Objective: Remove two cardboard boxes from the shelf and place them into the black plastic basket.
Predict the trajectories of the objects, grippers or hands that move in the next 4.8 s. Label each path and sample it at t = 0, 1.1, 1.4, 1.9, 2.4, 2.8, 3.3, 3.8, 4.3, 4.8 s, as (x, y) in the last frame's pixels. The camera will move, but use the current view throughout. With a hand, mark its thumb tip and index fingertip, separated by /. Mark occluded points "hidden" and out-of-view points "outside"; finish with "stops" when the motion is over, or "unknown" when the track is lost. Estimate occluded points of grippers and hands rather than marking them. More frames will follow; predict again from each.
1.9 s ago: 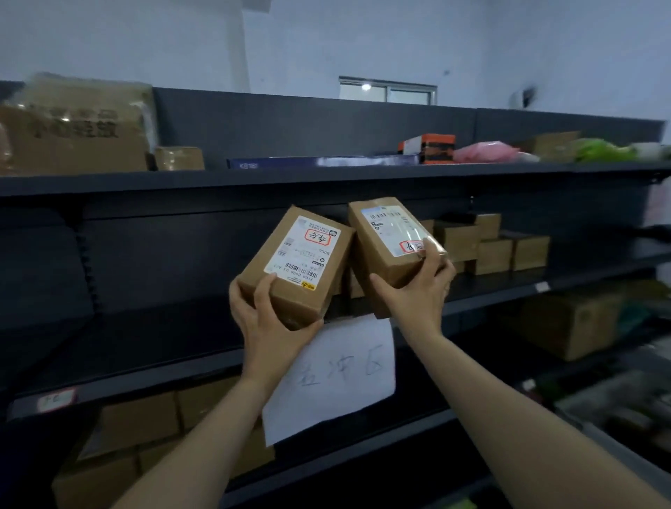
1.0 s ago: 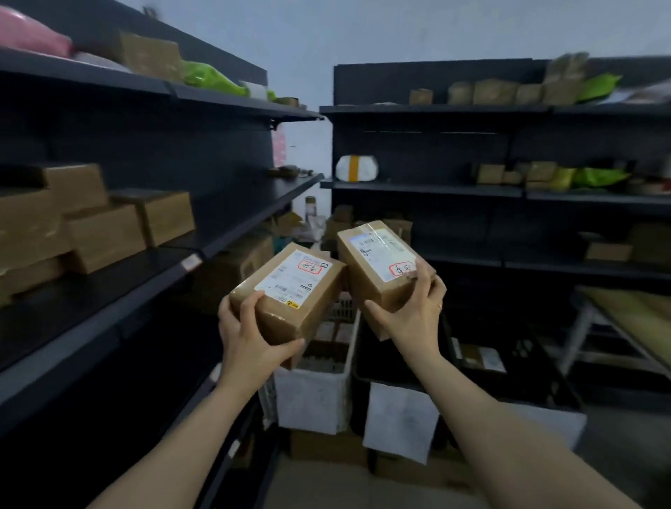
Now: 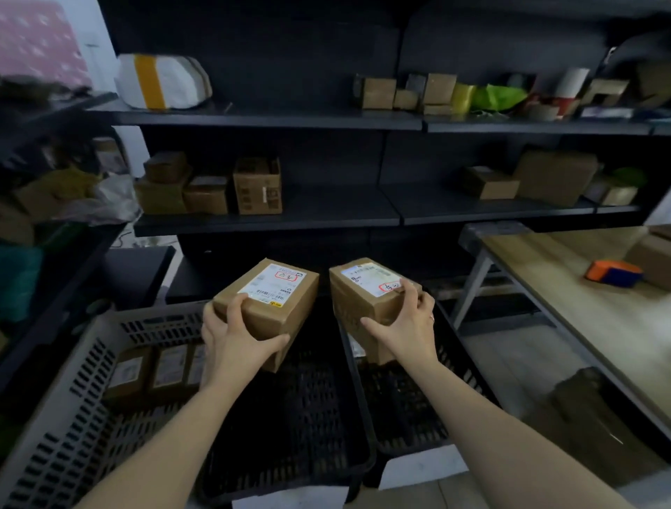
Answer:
cardboard box with white label and yellow corner mark: (268, 304) (264, 321) (267, 326) (269, 330) (268, 334) (268, 336) (277, 313) (260, 326) (269, 358) (282, 376)
narrow cardboard box with glossy blue-tinted label: (372, 302) (304, 331) (302, 335) (307, 351) (307, 340) (298, 342) (298, 342) (298, 342) (308, 339) (307, 340)
left hand: (285, 332)/(241, 290) (274, 356)/(251, 323) (270, 362)/(254, 329) (269, 363)/(254, 332) (268, 370)/(255, 334) (257, 366)/(252, 326) (250, 324)/(223, 307) (270, 326)/(229, 320) (257, 364)/(240, 355) (300, 364)/(276, 354)
right hand: (363, 318)/(404, 277) (294, 356)/(316, 335) (288, 366)/(313, 345) (294, 386)/(318, 354) (306, 355)/(320, 347) (287, 314)/(286, 324) (303, 313)/(297, 324) (292, 332)/(290, 341) (310, 348)/(316, 338) (301, 366)/(302, 354)

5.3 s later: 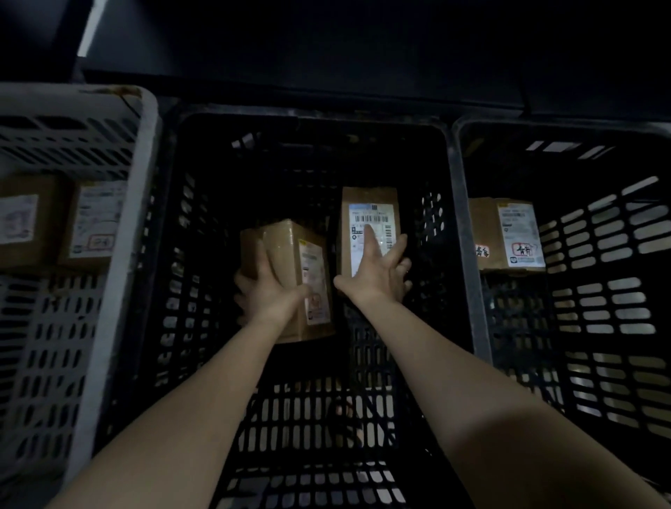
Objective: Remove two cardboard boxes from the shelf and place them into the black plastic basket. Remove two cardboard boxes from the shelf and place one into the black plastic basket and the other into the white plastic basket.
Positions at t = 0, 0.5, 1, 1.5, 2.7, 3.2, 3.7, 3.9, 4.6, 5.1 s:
cardboard box with white label and yellow corner mark: (287, 279) (274, 273) (263, 242) (263, 241) hidden hidden hidden hidden hidden hidden
narrow cardboard box with glossy blue-tinted label: (371, 236) (362, 241) (331, 236) (329, 237) hidden hidden hidden hidden hidden hidden
left hand: (314, 283)/(256, 237) (309, 318)/(298, 254) (276, 286)/(282, 238) (261, 289)/(284, 245) unknown
right hand: (333, 276)/(368, 223) (333, 284)/(364, 227) (295, 279)/(331, 223) (291, 284)/(328, 227) unknown

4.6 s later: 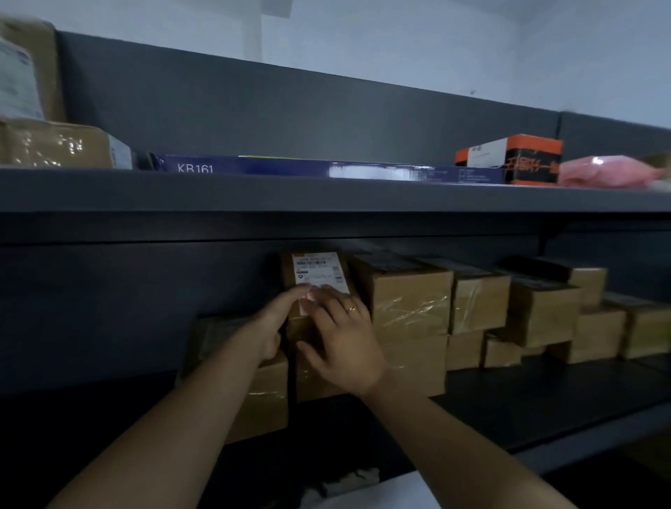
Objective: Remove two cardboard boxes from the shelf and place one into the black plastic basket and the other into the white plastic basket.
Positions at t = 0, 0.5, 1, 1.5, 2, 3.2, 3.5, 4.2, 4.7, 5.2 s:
small cardboard box with white label and red stamp: (318, 289) (327, 298) (329, 298) (351, 318) (350, 330) outside outside outside outside outside
cardboard box with 1-6 written on its label: (404, 296) (404, 296) (403, 293) (433, 307) (427, 310) outside outside outside hidden outside
left hand: (315, 285)/(321, 297) (326, 284)/(325, 296) (328, 284)/(316, 291) (352, 300)/(356, 313) (351, 313)/(348, 337) outside/(653, 393) outside outside outside outside
right hand: (299, 343)/(304, 306) (369, 286)/(424, 251) (372, 292)/(424, 266) (417, 308)/(466, 273) (471, 273)/(471, 315) outside outside unknown

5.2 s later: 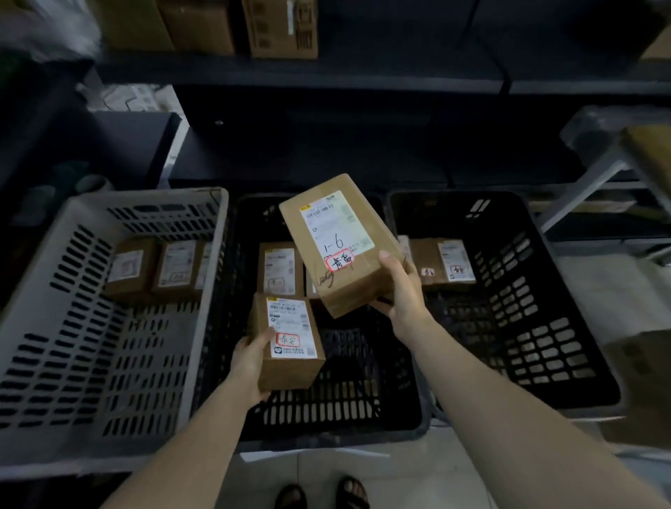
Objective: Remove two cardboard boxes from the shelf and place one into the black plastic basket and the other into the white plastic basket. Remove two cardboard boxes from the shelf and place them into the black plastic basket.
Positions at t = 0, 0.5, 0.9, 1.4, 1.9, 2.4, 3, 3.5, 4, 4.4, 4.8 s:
cardboard box with 1-6 written on its label: (341, 245) (333, 291) (336, 289) (334, 288) (439, 238) (441, 309) (417, 322) (425, 331) stops
left hand: (275, 329)/(263, 337) (270, 347)/(270, 340) (275, 377)/(305, 350) (291, 356)/(299, 326) (365, 263)/(370, 243) (413, 276)/(416, 269) (409, 281)/(410, 277) (393, 292)/(393, 281) unknown
right hand: (376, 255)/(389, 253) (359, 304)/(371, 301) (362, 303)/(374, 300) (363, 303)/(374, 300) (472, 258)/(475, 262) (467, 317)/(471, 326) (436, 332)/(438, 324) (432, 302)/(431, 284) outside unknown

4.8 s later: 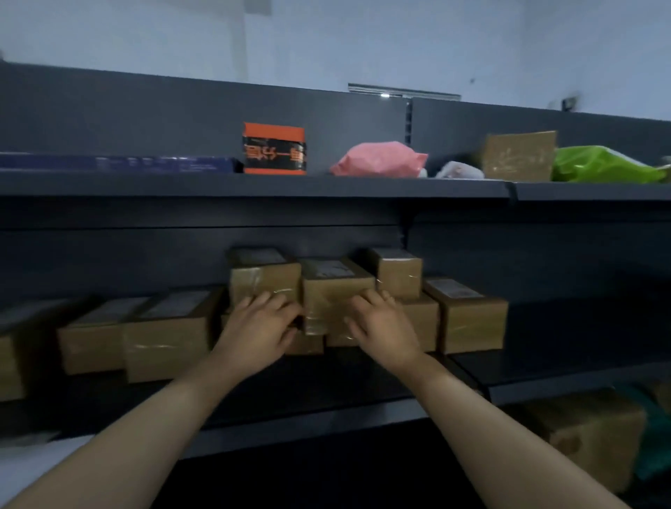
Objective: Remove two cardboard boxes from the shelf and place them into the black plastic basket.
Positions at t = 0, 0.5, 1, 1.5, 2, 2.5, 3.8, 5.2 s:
taped cardboard box with yellow-green striped label: (264, 278) (261, 284) (245, 259) (265, 287) (266, 290) (259, 298) outside outside
cardboard box with black scribble on its label: (335, 294) (335, 294) (335, 294) (332, 294) (335, 288) (347, 283) hidden hidden
left hand: (286, 344)/(293, 323) (233, 253)/(235, 272) (227, 257)/(227, 256) (250, 270)/(247, 280) (249, 280)/(251, 291) (230, 299)/(236, 302) outside outside
right hand: (349, 318)/(349, 306) (274, 249)/(293, 269) (264, 246)/(271, 242) (351, 268)/(390, 284) (333, 271)/(372, 293) (366, 299)/(395, 306) unknown

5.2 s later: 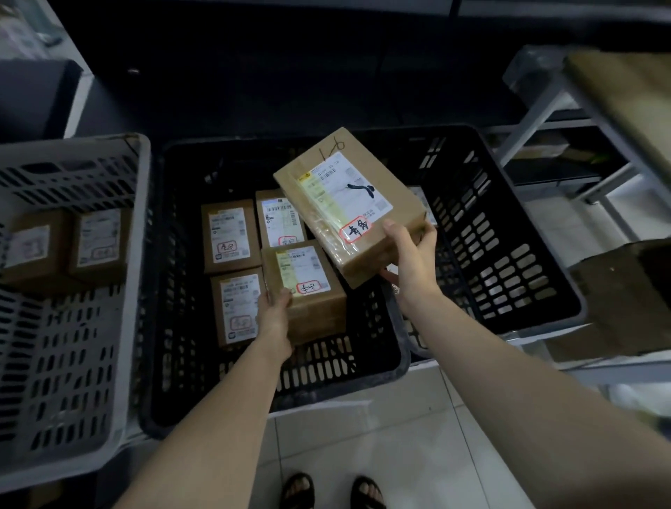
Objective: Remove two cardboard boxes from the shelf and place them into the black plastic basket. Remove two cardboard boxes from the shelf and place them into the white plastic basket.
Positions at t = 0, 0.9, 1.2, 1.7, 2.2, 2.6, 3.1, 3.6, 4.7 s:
cardboard box with black scribble on its label: (351, 206) (429, 243) (435, 242) (477, 231) (467, 242) (449, 257) (446, 257) (453, 252) hidden
left hand: (289, 291)/(276, 288) (310, 331)/(331, 293) (317, 309)/(325, 284) (399, 208)/(397, 198) (423, 251)/(420, 234) (423, 273)/(433, 251) (420, 278)/(422, 258) (423, 272)/(420, 259) unknown
right hand: (380, 221)/(411, 214) (456, 255)/(471, 267) (462, 252)/(476, 267) (507, 231)/(522, 252) (487, 239)/(502, 262) (457, 277)/(454, 278) (445, 284)/(472, 267) (449, 261)/(450, 240) unknown

